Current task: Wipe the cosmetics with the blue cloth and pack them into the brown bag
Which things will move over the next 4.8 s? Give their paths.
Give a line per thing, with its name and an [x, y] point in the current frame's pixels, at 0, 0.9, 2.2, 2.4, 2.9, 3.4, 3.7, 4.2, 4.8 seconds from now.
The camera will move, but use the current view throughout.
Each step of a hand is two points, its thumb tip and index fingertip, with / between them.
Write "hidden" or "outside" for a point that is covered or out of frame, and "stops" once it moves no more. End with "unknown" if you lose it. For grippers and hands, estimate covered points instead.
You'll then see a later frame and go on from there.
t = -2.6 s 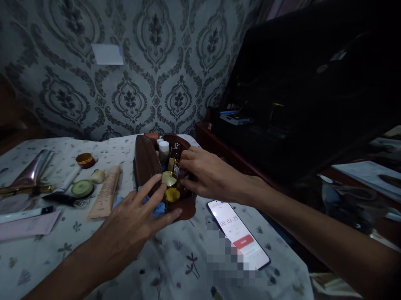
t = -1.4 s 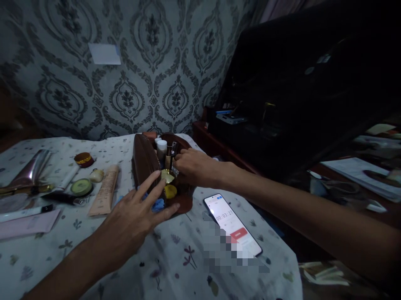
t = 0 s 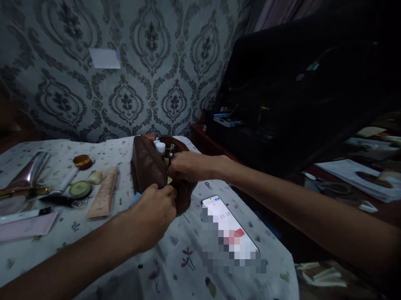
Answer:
blue cloth: [137, 197] hidden hidden hidden hidden hidden [117, 248] [75, 224] outside
left hand: [159, 224]/[164, 218] [163, 217]/[177, 207] [159, 216]/[171, 215] [160, 216]/[169, 217] [160, 215]/[168, 217] [152, 221]/[173, 207] [103, 244]/[129, 224] [60, 233]/[77, 214] outside
right hand: [179, 174]/[178, 179] [182, 185]/[183, 191] [184, 191]/[181, 194] [185, 187]/[181, 190] [186, 190]/[186, 195] [184, 188]/[183, 192] [159, 225]/[153, 226] [84, 248]/[76, 253] [78, 255]/[74, 262]

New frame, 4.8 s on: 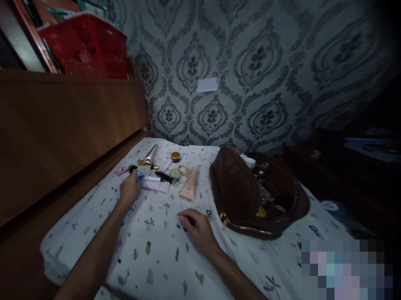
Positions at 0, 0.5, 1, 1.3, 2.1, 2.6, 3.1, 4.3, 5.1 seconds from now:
blue cloth: [140, 175] [126, 169] [132, 184] [142, 223] [169, 258] [166, 227] [149, 211] [155, 223] [185, 218]
small pink and purple tube: [121, 171] hidden hidden hidden [160, 218] [163, 217] [166, 216] [182, 210] [287, 185]
left hand: [139, 179]/[139, 176] [124, 171]/[124, 167] [131, 188]/[128, 184] [146, 204]/[145, 206] [167, 267]/[181, 248] [164, 225]/[168, 217] [151, 202]/[152, 197] [175, 209]/[169, 216] [202, 201]/[199, 193]
right hand: [182, 216]/[177, 219] [181, 217]/[177, 219] [182, 220]/[176, 220] [179, 222]/[175, 219] [178, 218]/[172, 221] [164, 242]/[171, 232] [175, 226]/[175, 224] [194, 206]/[191, 211] [325, 189]/[305, 175]

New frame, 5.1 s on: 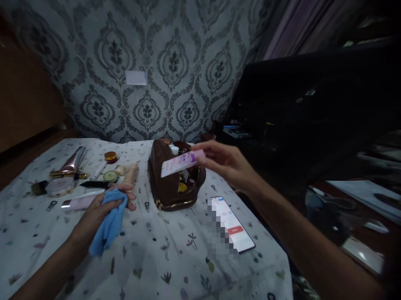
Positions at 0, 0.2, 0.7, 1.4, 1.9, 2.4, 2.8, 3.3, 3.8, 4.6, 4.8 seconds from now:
blue cloth: [110, 222] [121, 225] [121, 229] [122, 231] [123, 232] [123, 231] [131, 229] [117, 213] [113, 174] [114, 191] [117, 201]
small pink and purple tube: [182, 163] [195, 158] [191, 166] [189, 170] stops
green jar: [111, 177] [111, 177] [111, 177] [111, 177] [111, 177] [111, 177] [111, 177] [111, 177] [116, 181] [124, 188] [128, 202]
left hand: [127, 197]/[128, 190] [135, 204]/[134, 200] [135, 210]/[134, 207] [137, 211]/[136, 208] [138, 211]/[136, 207] [136, 214]/[134, 208] [141, 213]/[142, 210] [122, 200]/[128, 194] [118, 174]/[112, 173] [122, 179]/[120, 187] [130, 188]/[125, 197]
right hand: [195, 160]/[189, 153] [199, 152]/[192, 147] [193, 164]/[192, 168] [191, 168]/[186, 168] [162, 195]/[168, 171] [146, 211]/[148, 203] [148, 219]/[145, 209] [137, 225]/[128, 224] [126, 211]/[120, 211] [131, 198]/[129, 193] [132, 200]/[129, 196]

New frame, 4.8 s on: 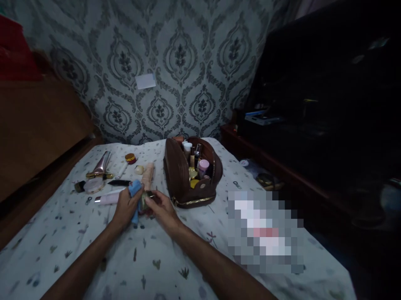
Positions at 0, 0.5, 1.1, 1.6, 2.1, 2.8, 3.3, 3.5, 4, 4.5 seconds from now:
blue cloth: [135, 198] [138, 209] [136, 215] [144, 210] [189, 178] [177, 186] stops
green jar: [147, 200] [150, 201] [143, 194] [150, 190] [198, 146] [191, 146] hidden hidden hidden hidden
left hand: [145, 186]/[142, 195] [148, 195]/[152, 190] [141, 187]/[149, 185] [146, 182]/[149, 188] [183, 176]/[196, 173] [164, 178]/[186, 170] [166, 180]/[185, 170] stops
right hand: [146, 198]/[146, 194] [140, 212]/[144, 193] [144, 205]/[149, 188] [150, 197]/[154, 182] [201, 148]/[206, 141] [190, 148]/[190, 139] [183, 151]/[178, 147] [180, 150]/[176, 147] stops

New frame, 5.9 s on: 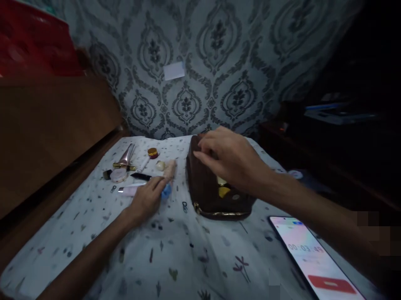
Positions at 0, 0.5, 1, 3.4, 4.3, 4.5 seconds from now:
blue cloth: [166, 191] hidden hidden hidden [205, 205] [208, 196]
round jar with pink and rose-gold lid: [118, 175] hidden hidden [168, 201] [237, 162] [253, 158]
right hand: [197, 153]/[204, 162] [150, 218]/[150, 222] unknown

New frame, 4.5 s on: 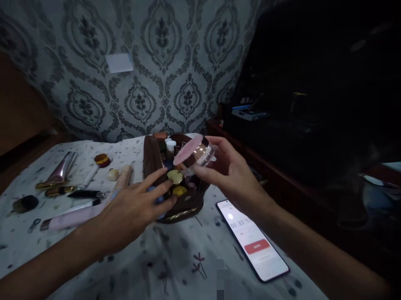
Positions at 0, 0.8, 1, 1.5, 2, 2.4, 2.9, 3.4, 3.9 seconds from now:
blue cloth: [158, 203] [151, 206] [148, 202] [152, 204] [157, 206] stops
round jar with pink and rose-gold lid: [195, 154] [182, 155] [171, 152] [162, 156] hidden hidden hidden hidden hidden
left hand: [143, 203]/[176, 197] [147, 207]/[170, 205] [144, 206]/[169, 206] [146, 206]/[169, 206] [156, 211]/[169, 209] [159, 211]/[170, 210] [158, 210]/[171, 211] [158, 207]/[171, 209] [154, 207]/[171, 208]
right hand: [194, 166]/[199, 142] [185, 166]/[179, 140] [172, 165]/[163, 142] [163, 168]/[158, 151] [159, 160]/[151, 147] [159, 151]/[152, 149] [158, 150]/[156, 147] [159, 151]/[155, 145] [161, 153]/[158, 154]

